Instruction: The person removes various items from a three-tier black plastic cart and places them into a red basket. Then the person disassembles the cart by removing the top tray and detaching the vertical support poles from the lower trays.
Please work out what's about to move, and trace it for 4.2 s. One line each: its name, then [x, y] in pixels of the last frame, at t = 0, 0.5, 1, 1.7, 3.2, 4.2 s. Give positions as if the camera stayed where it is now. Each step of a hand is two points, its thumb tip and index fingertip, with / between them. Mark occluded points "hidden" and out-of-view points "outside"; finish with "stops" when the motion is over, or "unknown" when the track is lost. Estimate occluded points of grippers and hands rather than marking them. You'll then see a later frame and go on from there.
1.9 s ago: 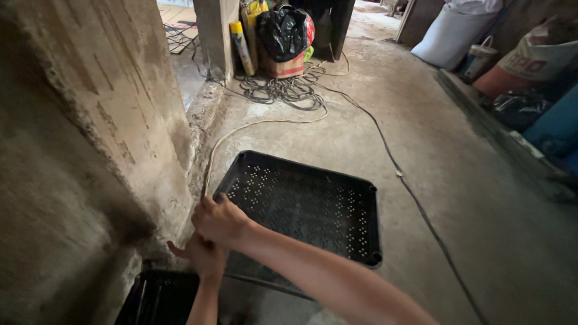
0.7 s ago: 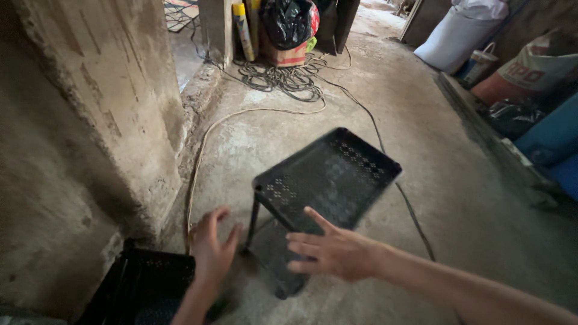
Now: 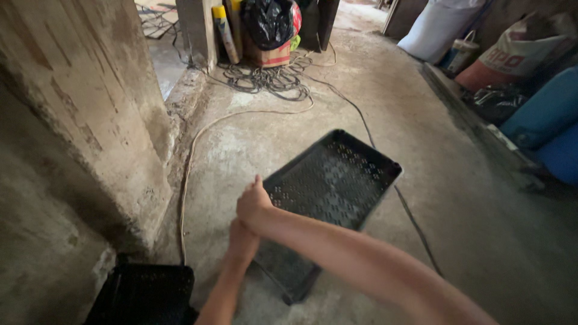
black perforated plastic tray: [330, 185] [334, 190] [337, 193] [338, 180] [361, 179] [346, 176]
black cart base tray with upright poles: [287, 269] [290, 262] [301, 281] [326, 264] [356, 258] [337, 251]
black support pole: [305, 284] [311, 280] [334, 274] [370, 263] [401, 249] [391, 242]
left hand: [261, 218]/[258, 218] [261, 223]/[260, 215] [268, 220]/[265, 214] [296, 242]/[288, 233] [311, 224]/[311, 235] [300, 204]/[294, 218]
right hand: [255, 223]/[249, 206] [266, 229]/[256, 211] [260, 249]/[249, 226] [302, 239]/[293, 236] [325, 254]/[317, 255] [332, 268]/[342, 258]

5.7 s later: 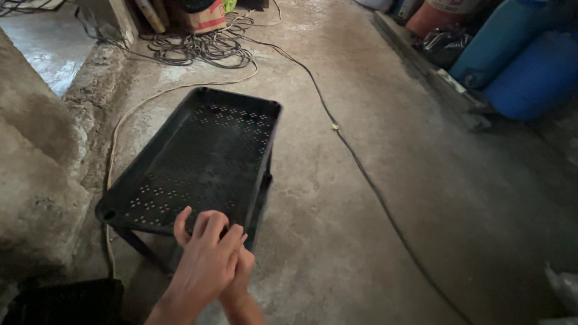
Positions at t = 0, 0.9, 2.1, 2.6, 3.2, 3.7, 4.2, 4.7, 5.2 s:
black perforated plastic tray: [197, 164] [182, 151] [145, 168] [148, 174] [220, 142] [231, 162] [151, 140] outside outside
black cart base tray with upright poles: [217, 230] [208, 222] [158, 240] [157, 240] [210, 217] [214, 224] [210, 190] stops
left hand: [242, 237]/[241, 229] [77, 222]/[92, 209] [254, 233]/[251, 222] [235, 246]/[233, 235] [250, 221]/[246, 190] [248, 203]/[253, 183] [246, 218]/[244, 199] outside/[6, 283] outside
right hand: [216, 245]/[213, 243] [287, 181]/[281, 177] [236, 232]/[235, 229] [293, 180]/[284, 164] [250, 214]/[245, 210] [249, 224]/[244, 222] [286, 180]/[275, 159] [100, 258]/[127, 193] outside

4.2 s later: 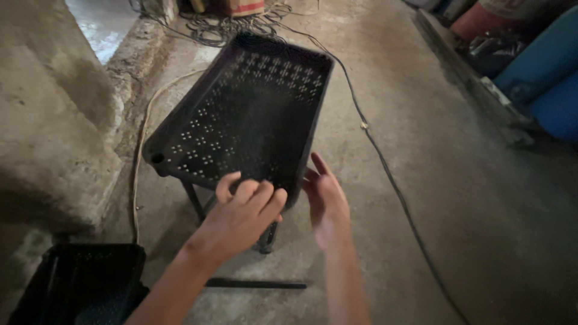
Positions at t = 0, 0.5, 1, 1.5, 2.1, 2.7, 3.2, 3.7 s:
black perforated plastic tray: [246, 122] outside outside outside outside stops
black cart base tray with upright poles: [244, 221] [244, 221] [244, 221] [244, 221] [244, 221] [244, 221] [244, 221] [233, 193]
black support pole: [256, 284] [256, 284] [256, 284] [256, 284] [256, 284] [240, 287] [106, 270] hidden
left hand: [279, 214]/[280, 194] [73, 292]/[51, 243] outside outside [187, 276]/[178, 242] [210, 306]/[216, 288] [88, 297]/[59, 280] [259, 245]/[258, 225]
right hand: [324, 181]/[313, 157] [137, 231]/[168, 171] outside/[112, 314] outside [255, 294]/[257, 292] [257, 288]/[257, 281] [140, 292]/[127, 263] [264, 256]/[267, 234]

